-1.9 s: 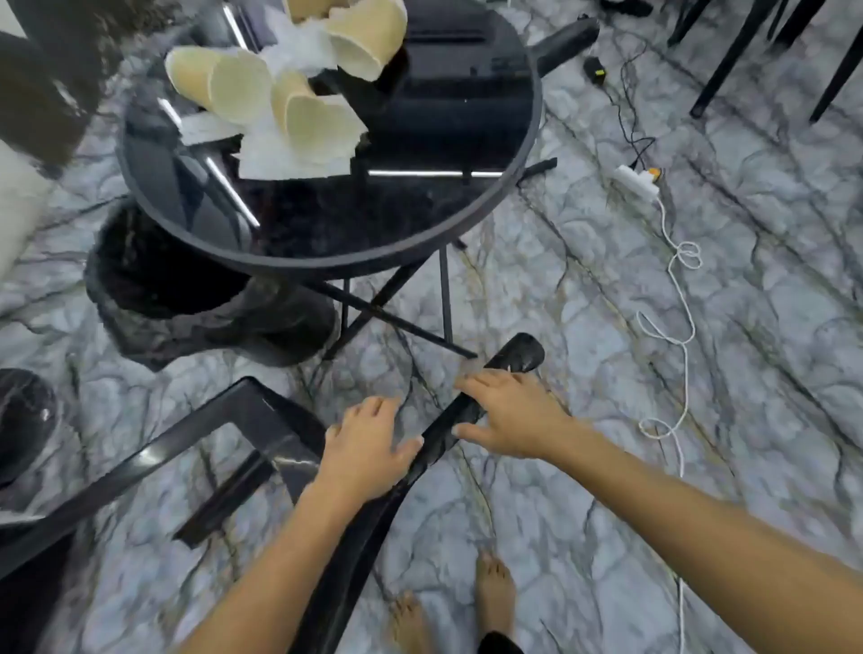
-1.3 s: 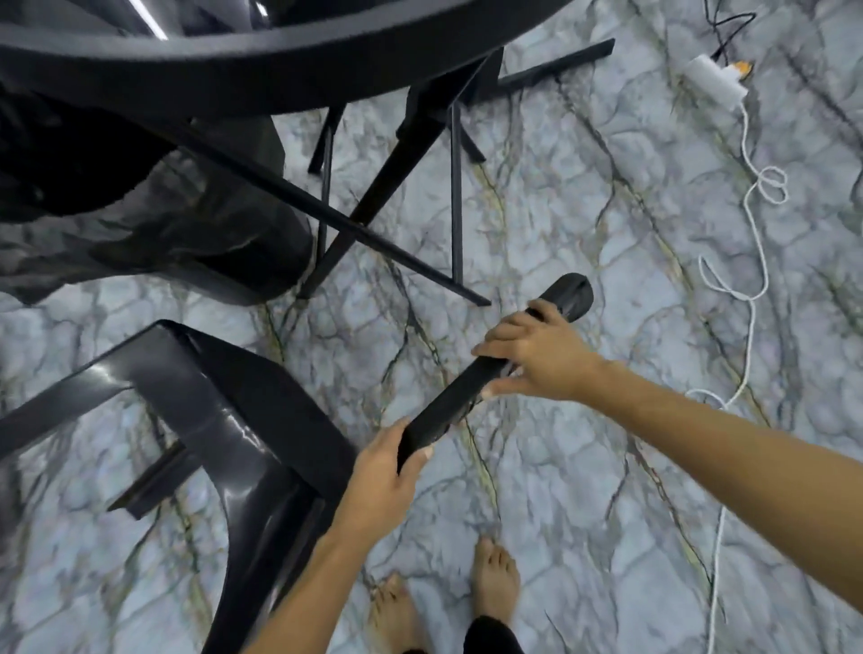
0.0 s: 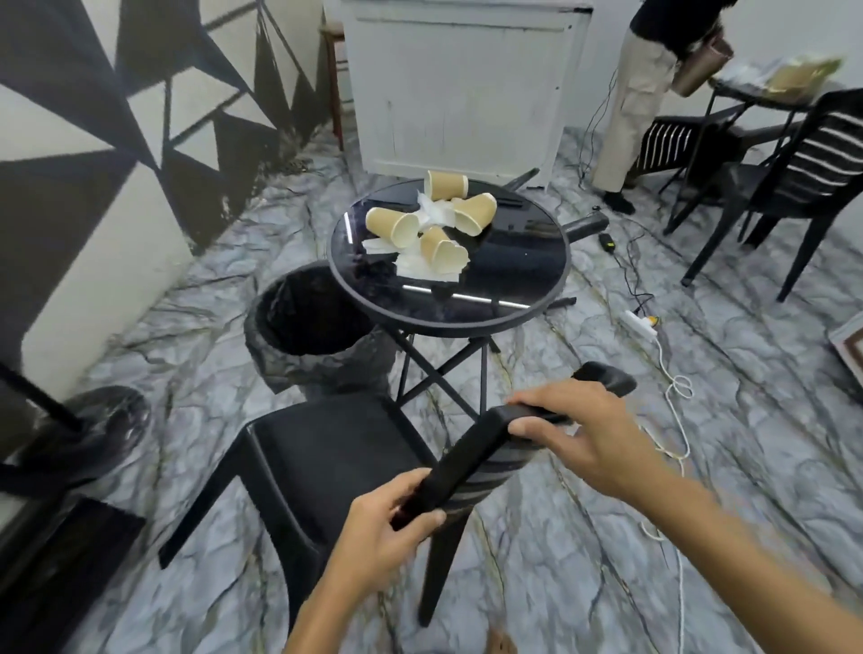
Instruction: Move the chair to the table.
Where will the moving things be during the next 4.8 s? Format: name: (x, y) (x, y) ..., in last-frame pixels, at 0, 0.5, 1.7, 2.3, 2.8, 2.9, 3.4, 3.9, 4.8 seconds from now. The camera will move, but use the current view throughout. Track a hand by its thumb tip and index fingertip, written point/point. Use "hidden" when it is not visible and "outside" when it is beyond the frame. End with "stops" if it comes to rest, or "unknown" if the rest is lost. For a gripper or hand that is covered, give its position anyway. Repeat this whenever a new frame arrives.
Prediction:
black plastic chair: (371, 485) outside outside outside (349, 585) (338, 564) (335, 521) (341, 577) (625, 437)
left hand: (438, 514)/(443, 476) outside/(234, 650) outside outside (246, 590)/(222, 565) (225, 575)/(218, 538) (226, 498)/(215, 486) (240, 557)/(254, 513) (834, 298)/(722, 259)
right hand: (513, 415)/(505, 404) (387, 611)/(388, 546) outside outside/(500, 623) (433, 618)/(514, 598) (398, 608)/(487, 604) (389, 533)/(457, 523) (394, 598)/(452, 579) outside/(858, 280)

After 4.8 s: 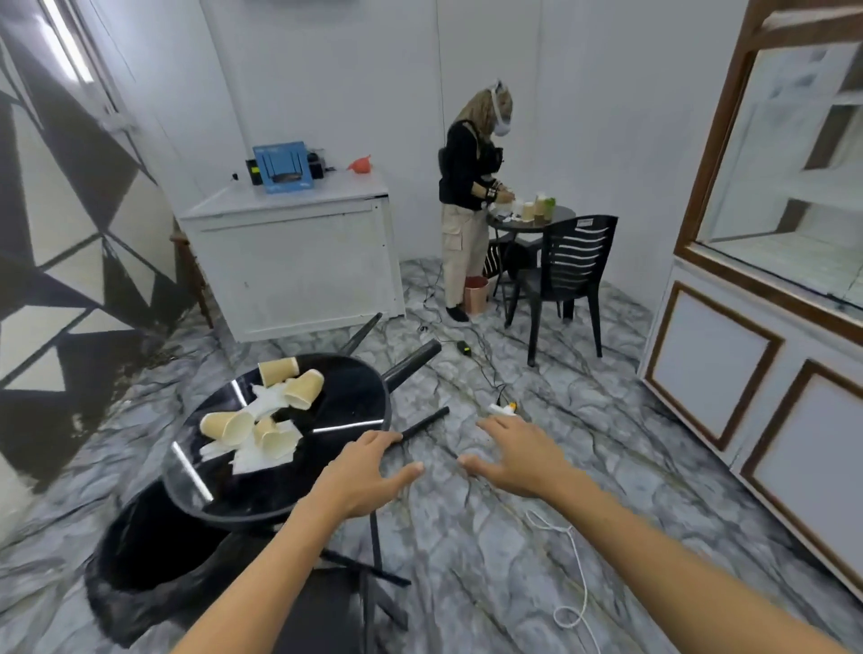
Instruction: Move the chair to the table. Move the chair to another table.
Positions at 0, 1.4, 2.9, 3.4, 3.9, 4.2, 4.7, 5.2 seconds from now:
left hand: (426, 464)/(401, 433) (435, 254)/(420, 257) (372, 205)/(357, 217) (339, 213)/(324, 222) (296, 210)/(279, 228) (273, 232)/(258, 244) (260, 248)/(251, 263) (266, 311)/(269, 331)
right hand: (459, 458)/(479, 422) (451, 250)/(458, 245) (379, 205)/(376, 204) (342, 209)/(337, 211) (294, 214)/(285, 216) (270, 224)/(259, 227) (249, 243)/(235, 250) (257, 307)/(246, 318)

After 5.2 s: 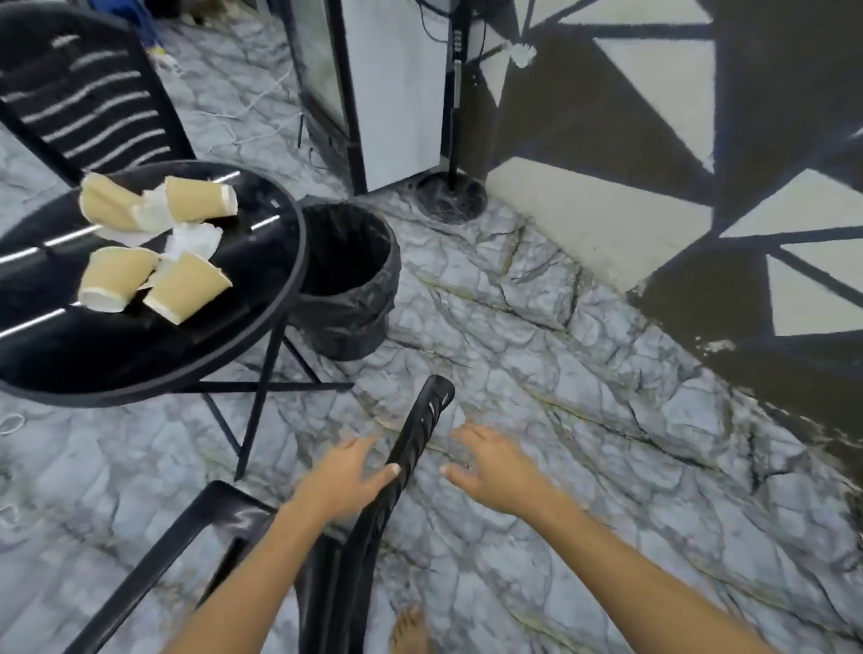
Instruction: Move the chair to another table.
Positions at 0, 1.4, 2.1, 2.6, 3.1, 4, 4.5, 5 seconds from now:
black plastic chair: (317, 560) (306, 510) (261, 593) outside outside outside (290, 616) outside
left hand: (402, 462)/(377, 437) (408, 461)/(402, 444) (343, 625)/(313, 567) outside outside outside outside outside
right hand: (444, 463)/(452, 427) (420, 410)/(432, 384) (328, 567)/(322, 518) outside outside outside/(441, 589) (338, 633)/(405, 546) (334, 606)/(375, 524)

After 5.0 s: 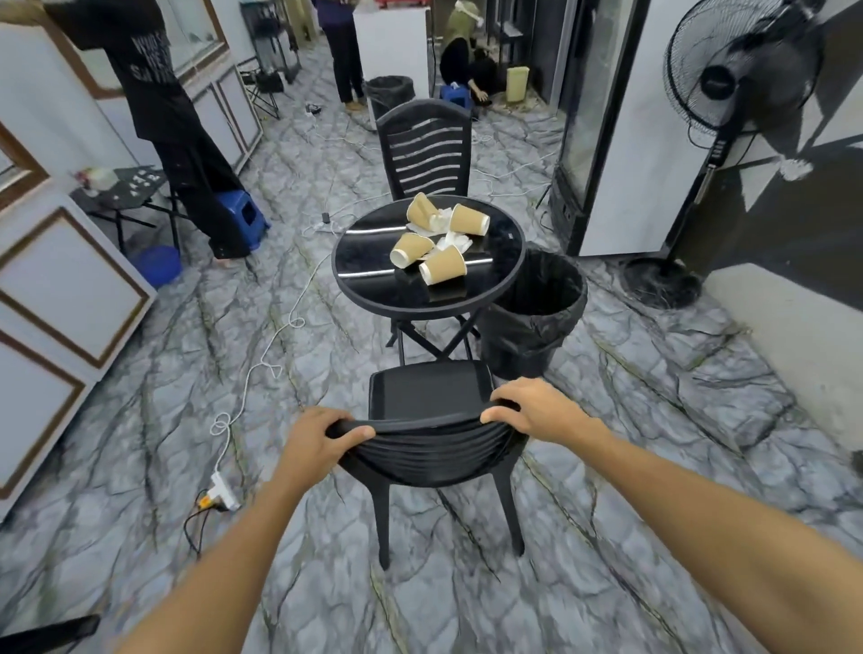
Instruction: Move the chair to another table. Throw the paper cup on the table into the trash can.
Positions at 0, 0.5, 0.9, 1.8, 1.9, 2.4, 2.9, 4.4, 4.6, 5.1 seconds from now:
black plastic chair: (431, 429) (437, 434) (438, 432) (442, 443) stops
brown paper cup: (442, 267) (442, 267) (442, 267) (442, 267) (442, 267) (442, 267) (442, 267) (435, 290) (441, 294) (473, 260)
left hand: (368, 428)/(355, 434) (377, 448)/(363, 453) (382, 445)/(363, 451) (586, 376)/(548, 347) (629, 364)/(579, 340) (667, 295)/(627, 278) (627, 234)/(600, 226) (467, 267)/(433, 246) (472, 268)/(442, 245) (510, 219)/(475, 208)
right hand: (478, 408)/(504, 409) (490, 435)/(518, 442) (494, 433)/(519, 442) (611, 368)/(605, 336) (637, 359)/(625, 329) (672, 296)/(659, 275) (642, 227)/(626, 216) (479, 215)/(470, 205) (475, 225)/(466, 207) (500, 208)/(486, 189)

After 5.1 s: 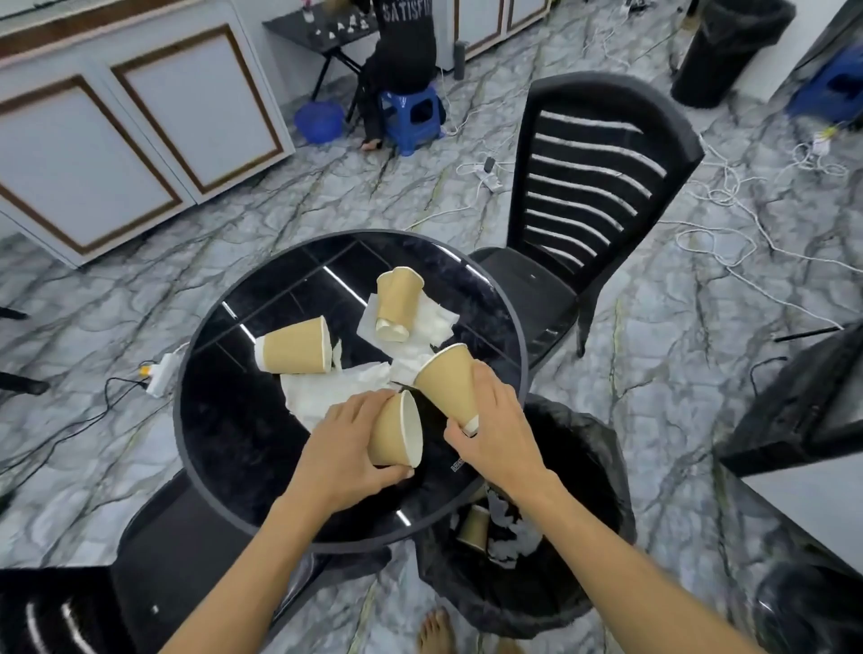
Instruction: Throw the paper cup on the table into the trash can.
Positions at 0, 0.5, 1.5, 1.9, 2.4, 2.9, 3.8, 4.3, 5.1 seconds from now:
brown paper cup: (395, 432) (527, 497) (473, 513) stops
brown paper cup: (449, 386) (585, 453) (518, 508) stops
brown paper cup: (294, 348) (294, 348) (294, 348) (294, 348) (294, 348) (294, 348) (303, 328) (315, 320) (345, 321)
dented brown paper cup: (396, 302) (396, 302) (396, 302) (396, 302) (396, 302) (396, 302) (393, 298) (380, 293) (425, 312)
left hand: (414, 474)/(393, 389) (585, 557)/(560, 460) (515, 539)/(503, 497) (559, 527)/(538, 476) (566, 548)/(535, 474) (424, 464)/(396, 410) (343, 328)/(324, 310) (345, 321)/(334, 295) (372, 328)/(353, 295)
right hand: (450, 424)/(472, 362) (600, 497)/(630, 441) (537, 520)/(548, 496) (580, 519)/(589, 482) (622, 543)/(625, 483) (492, 448)/(509, 393) (375, 314)/(411, 278) (359, 299)/(399, 280) (409, 323)/(441, 299)

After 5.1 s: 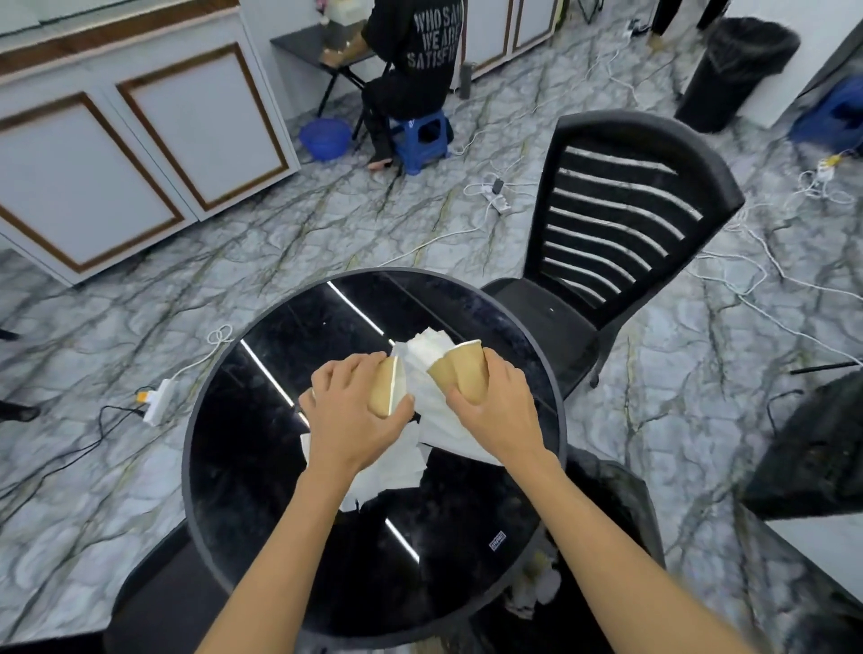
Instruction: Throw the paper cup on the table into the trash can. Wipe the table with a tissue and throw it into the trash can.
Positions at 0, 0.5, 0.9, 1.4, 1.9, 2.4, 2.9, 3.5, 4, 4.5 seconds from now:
brown paper cup: (378, 386) (557, 538) (607, 637) (531, 602) (555, 587) hidden hidden hidden hidden hidden
dented brown paper cup: (461, 372) (622, 511) (657, 579) (575, 583) (575, 586) hidden hidden hidden hidden hidden
white tissue: (388, 465) (388, 465) (388, 465) (388, 465) (388, 465) (388, 465) (388, 465) (364, 445) (360, 402) (356, 432)
white tissues: (434, 398) (434, 398) (434, 398) (434, 398) (434, 398) (434, 398) (434, 398) (430, 381) (418, 378) (434, 402)
left hand: (409, 397)/(386, 356) (599, 566)/(564, 495) outside/(607, 593) (560, 614)/(530, 572) (562, 598)/(535, 561) (584, 624)/(553, 574) (527, 605)/(487, 537) (416, 450)/(369, 404) (381, 414)/(383, 381) (363, 450)/(384, 418)
right hand: (447, 388)/(479, 359) (617, 534)/(652, 478) (655, 592)/(683, 547) (576, 596)/(589, 572) (576, 586)/(579, 568) (597, 602)/(602, 569) (571, 540)/(586, 482) (435, 416)/(460, 359) (412, 403)/(412, 372) (441, 423)/(433, 402)

